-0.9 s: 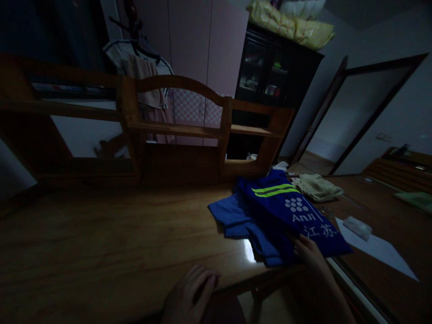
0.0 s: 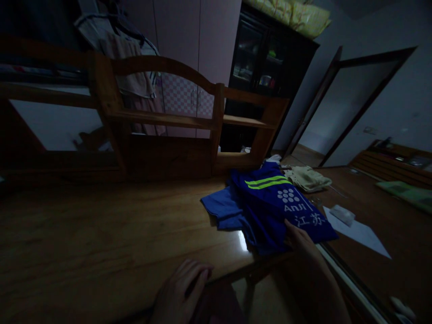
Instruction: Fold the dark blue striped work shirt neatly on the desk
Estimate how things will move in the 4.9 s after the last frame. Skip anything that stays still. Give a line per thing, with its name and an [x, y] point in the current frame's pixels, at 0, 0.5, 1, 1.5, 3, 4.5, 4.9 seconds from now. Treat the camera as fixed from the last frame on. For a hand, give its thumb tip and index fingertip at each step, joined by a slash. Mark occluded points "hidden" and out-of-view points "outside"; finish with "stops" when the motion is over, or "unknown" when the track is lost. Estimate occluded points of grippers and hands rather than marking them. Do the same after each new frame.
left hand: [206, 274]/[213, 272] [207, 272]/[213, 270] [258, 244]/[259, 232] [254, 238]/[251, 243] [254, 252]/[251, 246] [253, 254]/[250, 251] [252, 251]/[246, 254]
right hand: [285, 222]/[283, 230] [288, 220]/[277, 228] [272, 237]/[269, 228] [274, 236]/[271, 228] [278, 231]/[273, 228] stops

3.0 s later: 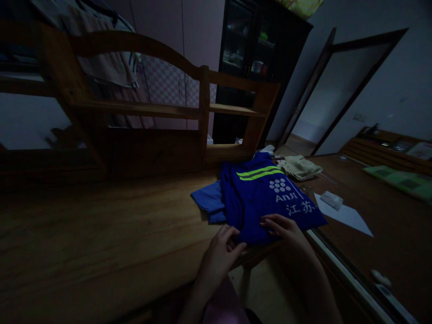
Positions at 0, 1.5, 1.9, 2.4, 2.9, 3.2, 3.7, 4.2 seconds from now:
left hand: [244, 244]/[242, 239] [243, 246]/[240, 243] [242, 243]/[237, 247] [238, 244]/[234, 249] [239, 243]/[236, 245] [239, 243]/[234, 246] [238, 244]/[233, 249] [241, 244]/[235, 241]

